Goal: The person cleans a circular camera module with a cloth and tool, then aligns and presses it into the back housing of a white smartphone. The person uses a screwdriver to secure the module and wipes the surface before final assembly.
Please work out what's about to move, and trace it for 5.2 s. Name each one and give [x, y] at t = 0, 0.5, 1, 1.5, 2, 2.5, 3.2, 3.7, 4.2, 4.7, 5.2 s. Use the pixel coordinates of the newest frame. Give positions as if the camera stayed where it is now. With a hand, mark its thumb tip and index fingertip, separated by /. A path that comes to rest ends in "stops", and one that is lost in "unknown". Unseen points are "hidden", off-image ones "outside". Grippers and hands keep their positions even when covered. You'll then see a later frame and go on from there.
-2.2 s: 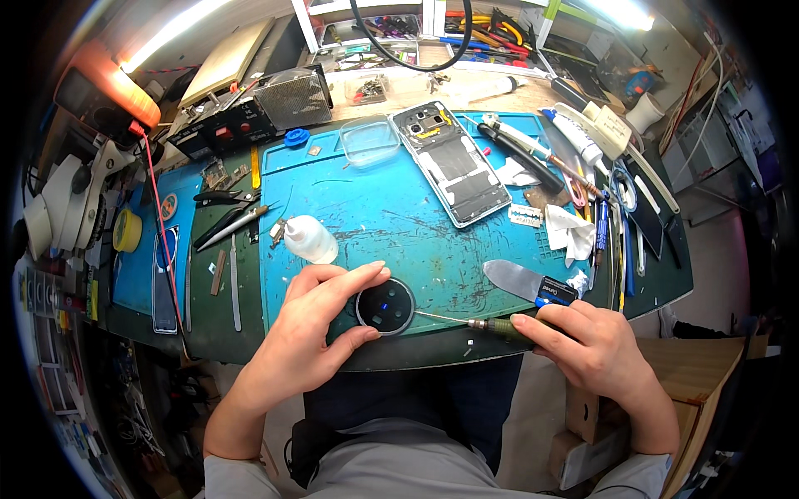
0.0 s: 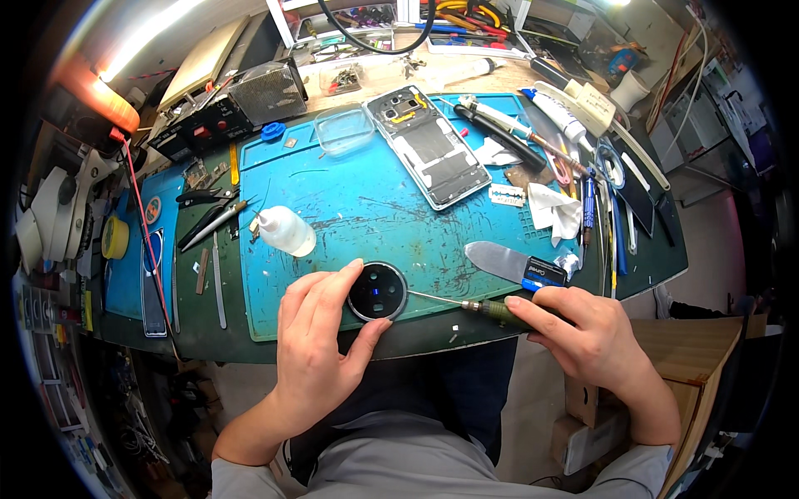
green-handled rotary screwdriver: [499, 311] [499, 312] [499, 315] [499, 313] [497, 315] [528, 311] [105, 351] [89, 316] stops
thin metal scraping tool: [613, 249] [613, 249] [613, 249] [613, 249] [613, 249] [613, 249] [613, 249] [613, 237] [613, 227] [613, 217] [624, 296]
right hand: [535, 335]/[512, 303] [536, 338]/[512, 305] [537, 340]/[511, 308] [536, 338]/[512, 306] [535, 339]/[508, 310] [543, 364]/[529, 311] [471, 347]/[468, 324] [588, 240]/[603, 221] [612, 239]/[624, 226] [615, 236]/[624, 230] [597, 296]/[593, 258]

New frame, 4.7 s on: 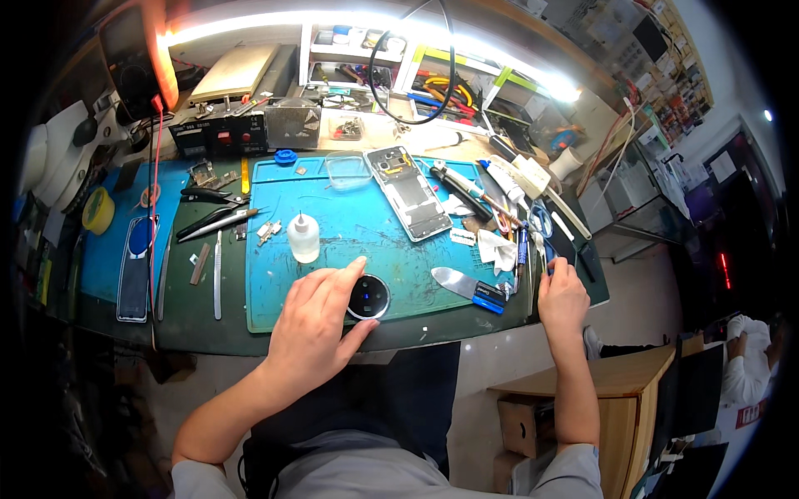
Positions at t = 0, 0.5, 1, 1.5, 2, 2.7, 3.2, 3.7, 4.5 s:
thin metal scraping tool: [542, 258] [552, 299] [439, 337] [441, 336] [438, 340] [446, 327] [446, 326] [447, 320] [459, 322]
right hand: [544, 275]/[552, 269] [531, 307]/[526, 280] [412, 343]/[413, 324] [412, 340]/[412, 322] [413, 343]/[412, 324] [417, 339]/[411, 318] [420, 333]/[410, 321] [420, 330]/[411, 320] [434, 338]/[422, 332]

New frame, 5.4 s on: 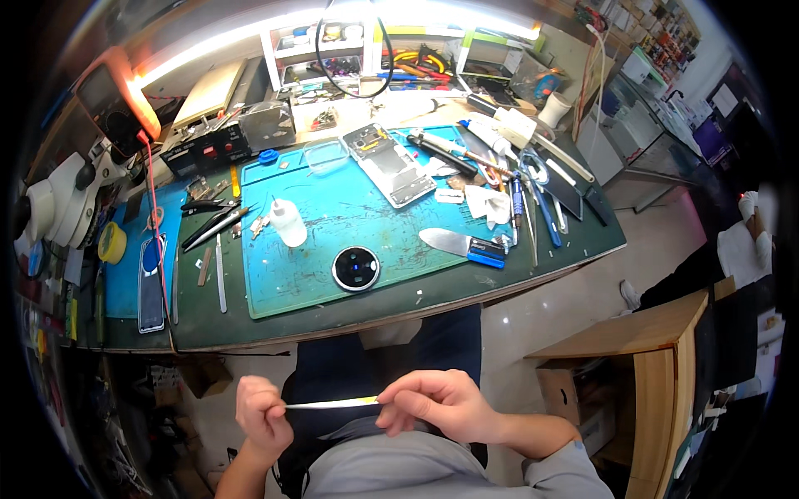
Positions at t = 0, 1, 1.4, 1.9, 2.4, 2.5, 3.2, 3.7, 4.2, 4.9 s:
thin metal scraping tool: [335, 403] [549, 203] [553, 182] hidden hidden hidden hidden hidden hidden hidden
white cleaning cloth: [488, 205] [488, 205] [490, 198] [405, 349] [401, 346] [399, 346] [404, 305] [392, 310] [395, 300] [389, 268]
translucent squeeze bottle: [287, 223] [287, 223] [287, 223] [287, 223] [287, 223] [287, 223] [326, 275] [337, 296] [307, 269] [286, 241]
left hand: [290, 408]/[282, 404] [286, 379]/[284, 388] [242, 413]/[237, 401] [388, 334]/[378, 277] [410, 366]/[411, 353] [416, 377]/[417, 368] [316, 287]/[331, 251] [318, 298]/[339, 274] [316, 281]/[308, 243] [363, 318]/[355, 275]
right hand: [399, 401]/[374, 395] [560, 223]/[565, 214] [512, 188]/[513, 189] [419, 316]/[413, 327] [393, 352]/[391, 340] [391, 349]/[387, 339] [419, 305]/[399, 303] [408, 310]/[389, 312] [408, 308]/[390, 294] [419, 289]/[396, 269]

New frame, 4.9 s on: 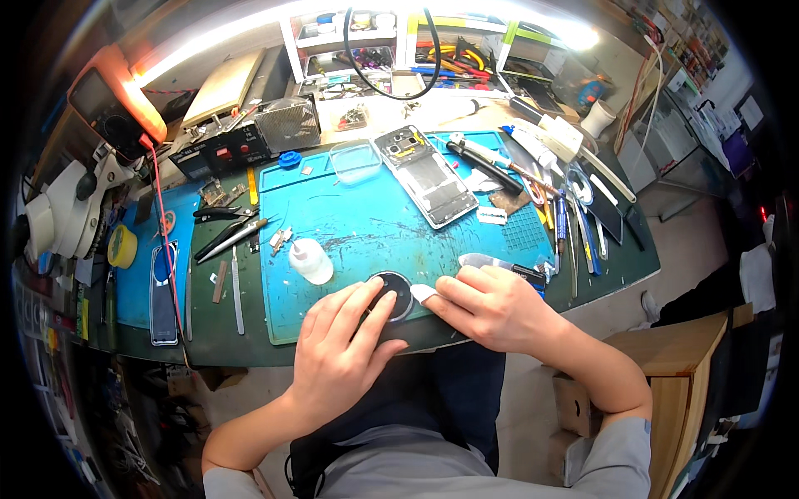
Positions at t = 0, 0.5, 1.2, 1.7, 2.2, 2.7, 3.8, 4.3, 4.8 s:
white cleaning cloth: [423, 293] [419, 289] [412, 279] [417, 281] [416, 288] [421, 296] [437, 297] [453, 287] [450, 290]
translucent squeeze bottle: [311, 262] [311, 262] [311, 262] [311, 262] [311, 262] [311, 262] [311, 262] [373, 300] [381, 302]
left hand: [392, 344]/[386, 301] [388, 329]/[394, 297] [389, 328]/[394, 297] [393, 330]/[383, 277] [378, 333]/[384, 268] [376, 333]/[384, 268] [315, 279]/[292, 235] [361, 316]/[375, 277] [366, 310]/[386, 281]
right hand: [453, 315]/[431, 293] [452, 311]/[439, 293] [446, 291]/[430, 281] [447, 290]/[433, 279] [447, 307]/[434, 291] [447, 301]/[439, 291] [471, 310]/[444, 302] [470, 298]/[439, 290] [468, 298]/[440, 296]

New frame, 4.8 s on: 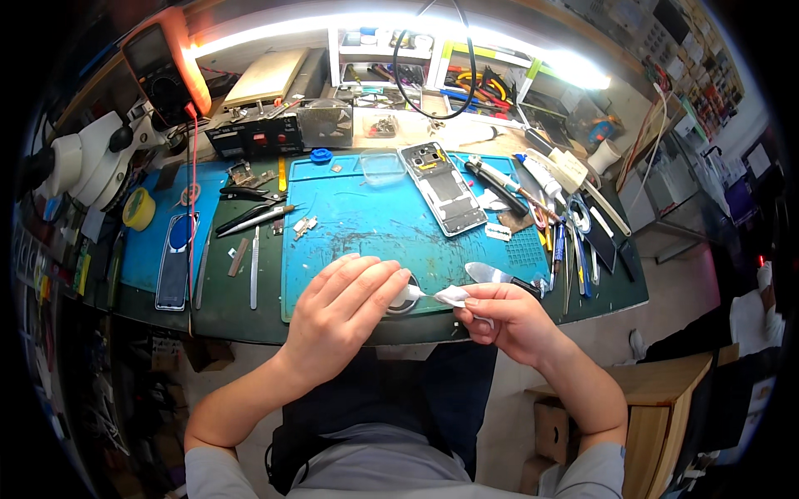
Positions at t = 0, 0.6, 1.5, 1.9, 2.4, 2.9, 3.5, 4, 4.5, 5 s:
white cleaning cloth: [452, 296] [443, 285] [429, 305] [429, 292] [426, 285] [423, 278] [433, 309] [420, 286] [432, 289] [435, 307]
translucent squeeze bottle: [393, 293] [332, 245] [330, 252] stops
left hand: [378, 299]/[401, 274] [343, 267]/[324, 225] [393, 319]/[391, 282] [393, 319]/[391, 282] [391, 320]/[390, 281] [404, 323]/[395, 261] [398, 331]/[397, 265] [397, 334]/[397, 269] [398, 335]/[395, 267] [404, 336]/[398, 260]
right hand: [469, 301]/[443, 298] [462, 306]/[443, 289] [454, 325]/[440, 308] [451, 316]/[439, 299] [454, 304]/[437, 290] [449, 297]/[442, 286] [453, 322]/[448, 311] [448, 309]/[437, 294] [457, 306]/[445, 294] [456, 321]/[448, 309]

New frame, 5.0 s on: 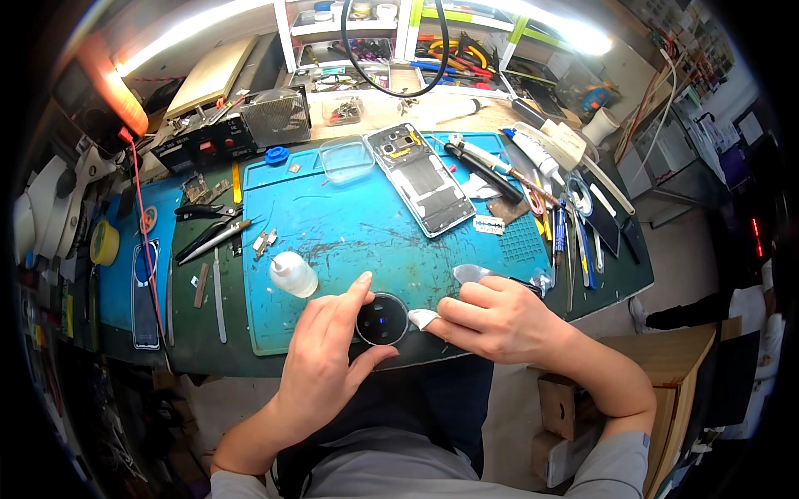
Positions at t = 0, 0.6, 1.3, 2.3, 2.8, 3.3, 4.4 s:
round black camera module: [382, 319] [382, 319] [384, 312] [279, 439] [284, 445] [263, 432] [330, 361]
white cleaning cloth: [422, 318] [397, 289] [547, 231] stops
translucent squeeze bottle: [292, 274] [292, 274] [292, 274] [180, 210] [168, 224] stops
opened white smartphone: [419, 180] [419, 180] [419, 180] [419, 180] [413, 167] [426, 166] [357, 293]
left hand: [390, 354]/[372, 276] [390, 354]/[355, 263] [393, 340]/[389, 256] [293, 457]/[266, 395] [290, 467]/[277, 394] [221, 443]/[286, 380] [345, 384]/[314, 307]
right hand: [448, 331]/[437, 320] [433, 301]/[405, 288] [566, 248]/[571, 229] [193, 226]/[188, 180] [411, 192]/[461, 135] [420, 186]/[470, 157] [385, 389]/[374, 352]

